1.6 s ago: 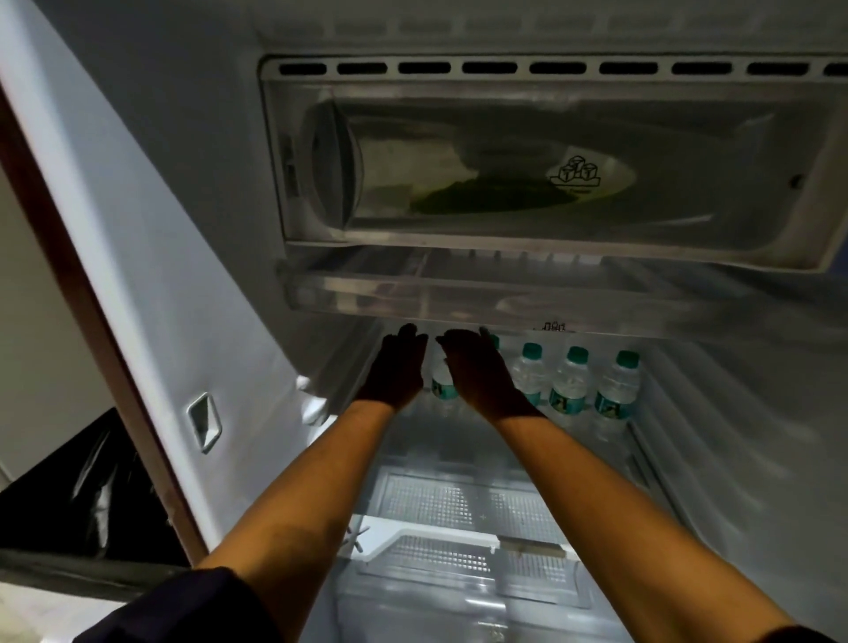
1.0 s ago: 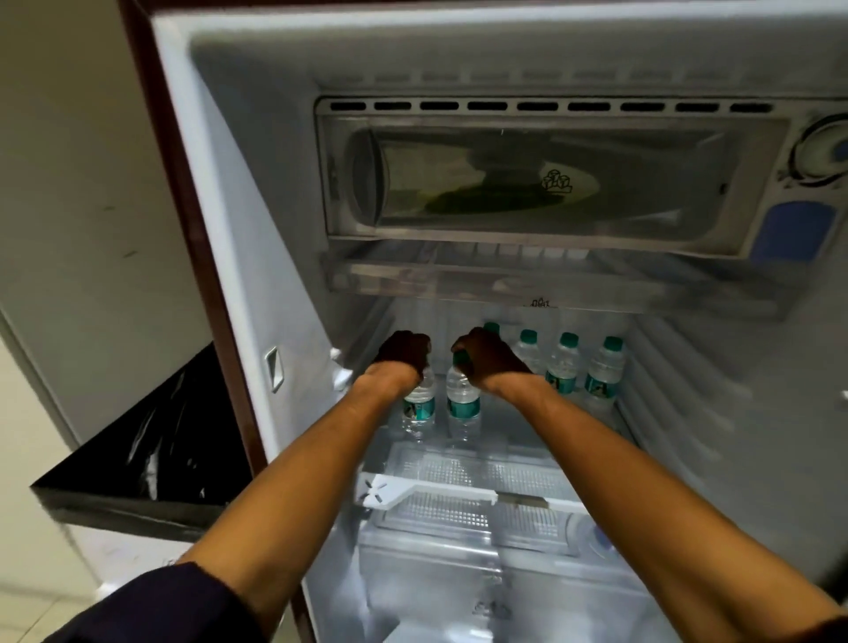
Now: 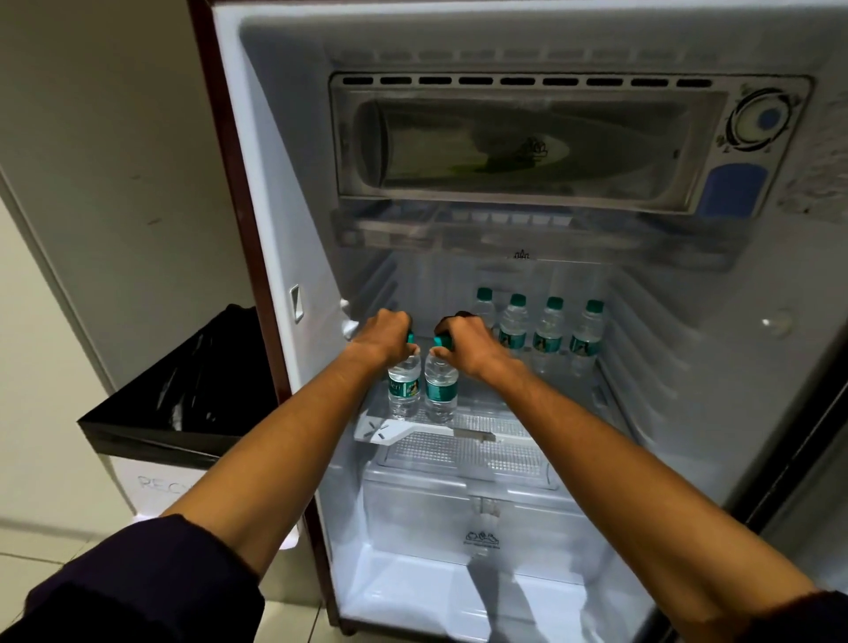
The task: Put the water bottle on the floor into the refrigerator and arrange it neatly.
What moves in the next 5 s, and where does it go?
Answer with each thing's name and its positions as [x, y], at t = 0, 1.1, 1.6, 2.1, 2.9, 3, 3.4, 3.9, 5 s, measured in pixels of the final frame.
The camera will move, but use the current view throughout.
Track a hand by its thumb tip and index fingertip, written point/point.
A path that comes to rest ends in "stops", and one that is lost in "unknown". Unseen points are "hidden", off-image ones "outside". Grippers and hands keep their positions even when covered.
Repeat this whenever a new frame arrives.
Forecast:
small water bottle with teal cap: [484, 312] [484, 312] [484, 312] [484, 312] [484, 312] [484, 312] [484, 312] [484, 312] [472, 345]
small water bottle with teal cap: [513, 327] [513, 327] [513, 327] [513, 327] [513, 327] [513, 327] [513, 327] [513, 327] [514, 353]
left hand: [416, 350]/[405, 332] [406, 353]/[396, 327] [394, 342]/[395, 339] [393, 341]/[393, 339] [395, 340]/[396, 336] [398, 339]/[396, 335] [435, 322]/[427, 302] [476, 308]/[474, 288] [480, 317]/[478, 310]
right hand: [433, 349]/[440, 335] [428, 356]/[438, 328] [445, 350]/[426, 337] [427, 354]/[428, 334] [432, 354]/[421, 334] [432, 353]/[424, 335] [468, 323]/[469, 295] [515, 327]/[517, 294] [526, 324]/[510, 309]

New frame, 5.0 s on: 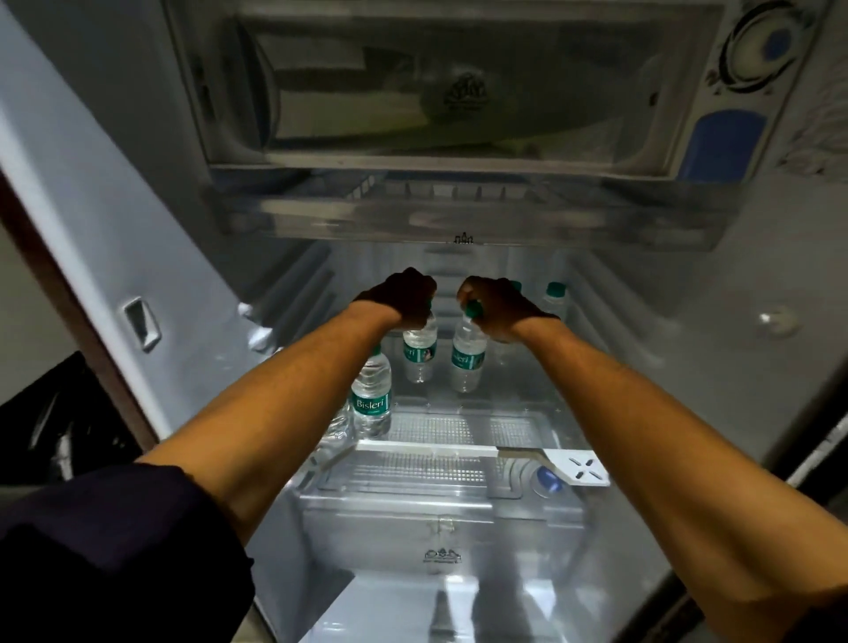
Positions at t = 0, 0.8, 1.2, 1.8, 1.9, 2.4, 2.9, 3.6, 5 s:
small water bottle with teal cap: [419, 345] [409, 405] [409, 403] [411, 404] [413, 392] stops
small water bottle with teal cap: [468, 349] [456, 402] stops
small water bottle with teal cap: [513, 297] [513, 297] [513, 297] [513, 297] [513, 297] [513, 297] [513, 297] [505, 321] [508, 401]
small water bottle with teal cap: [554, 304] [554, 304] [554, 304] [554, 304] [554, 304] [554, 304] [548, 315] [541, 329] [563, 405]
left hand: [427, 311]/[425, 302] [431, 360]/[415, 345] [432, 360]/[410, 346] [438, 357]/[406, 347] [446, 345]/[410, 349] [476, 319]/[467, 290] [498, 316]/[512, 274] [498, 308]/[513, 297] [530, 358]/[514, 346]
right hand: [480, 316]/[461, 299] [464, 361]/[446, 340] [471, 360]/[443, 342] [478, 364]/[446, 342] [478, 364]/[448, 332] [537, 332]/[533, 290] [539, 321]/[541, 277] [540, 306]/[541, 296] [562, 371]/[538, 340]

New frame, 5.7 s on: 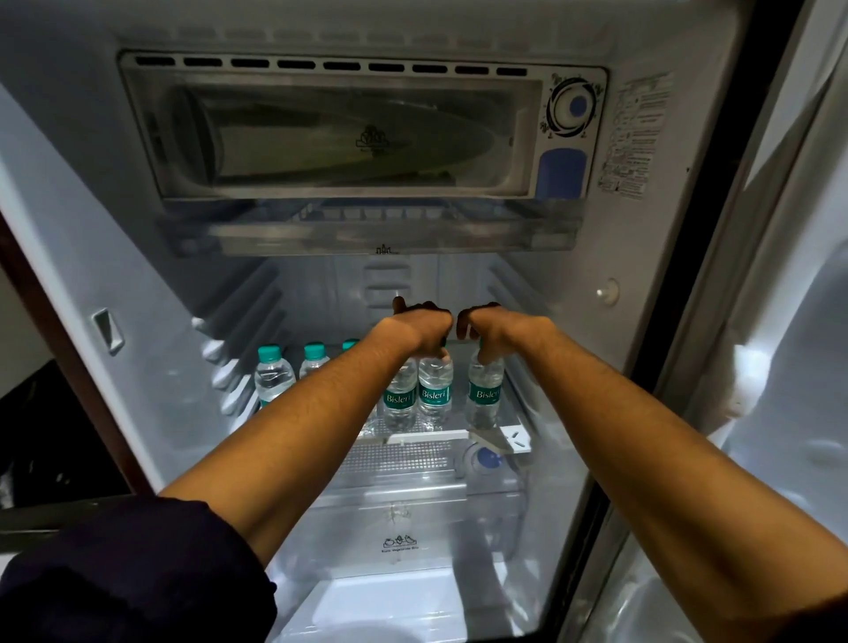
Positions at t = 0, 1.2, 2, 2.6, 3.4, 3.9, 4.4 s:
left hand: [449, 354]/[441, 338] [462, 344]/[448, 315] [356, 482]/[323, 409] outside unknown
right hand: [482, 361]/[459, 336] [476, 349]/[463, 304] [368, 447]/[400, 374] outside/[143, 573] unknown

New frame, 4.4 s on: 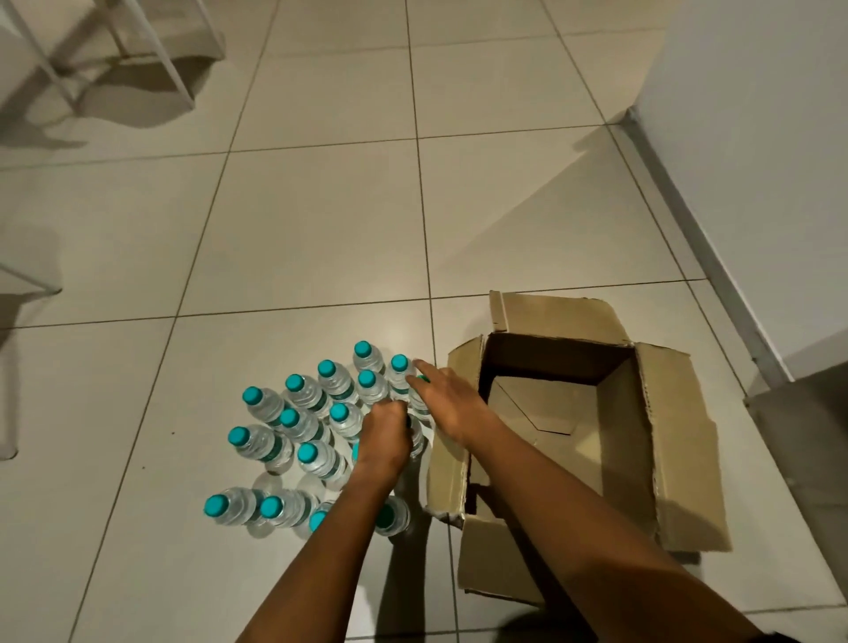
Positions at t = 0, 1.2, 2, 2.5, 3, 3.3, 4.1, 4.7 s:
small water bottle with teal cap: [409, 436] [425, 434] outside hidden hidden hidden hidden hidden
small water bottle with teal cap: [404, 379] [542, 383] outside hidden hidden hidden hidden hidden
left hand: [402, 424]/[407, 422] [430, 419]/[425, 401] outside unknown
right hand: [436, 401]/[409, 367] [545, 360]/[544, 328] outside unknown

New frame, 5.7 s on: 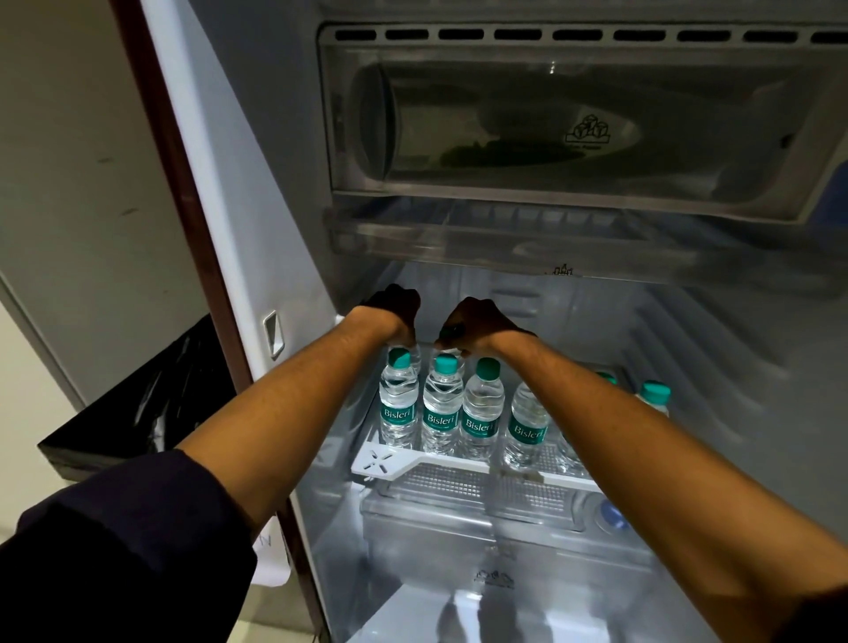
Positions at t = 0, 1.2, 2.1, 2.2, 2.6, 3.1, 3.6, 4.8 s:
left hand: [417, 345]/[409, 309] [440, 325]/[427, 298] [433, 564]/[399, 477] [406, 597]/[370, 510] outside outside unknown
right hand: [437, 346]/[443, 337] [447, 317]/[463, 282] [443, 524]/[474, 436] [419, 554]/[447, 465] outside/[245, 603] outside outside unknown

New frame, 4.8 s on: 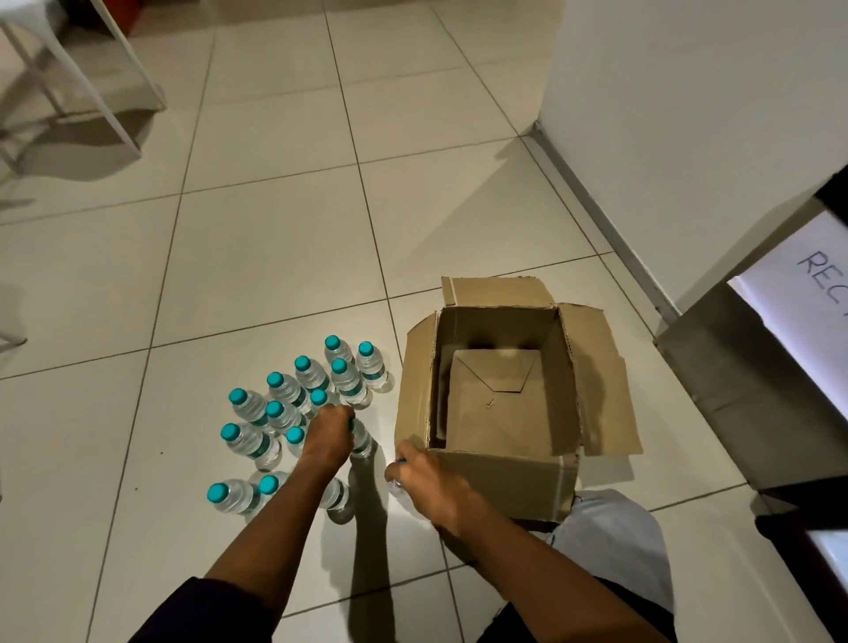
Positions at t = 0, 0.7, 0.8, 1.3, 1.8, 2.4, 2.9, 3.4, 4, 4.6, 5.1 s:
small water bottle with teal cap: [358, 437] [434, 323] [478, 313] [838, 356] outside hidden hidden hidden hidden hidden outside
small water bottle with teal cap: [401, 487] [547, 363] [618, 353] outside hidden hidden hidden hidden hidden hidden hidden
left hand: [351, 427]/[353, 413] [439, 304]/[435, 284] [482, 288]/[477, 267] [847, 315]/outside outside unknown
right hand: [413, 489]/[391, 467] [553, 331]/[544, 311] [616, 315]/[609, 296] outside unknown

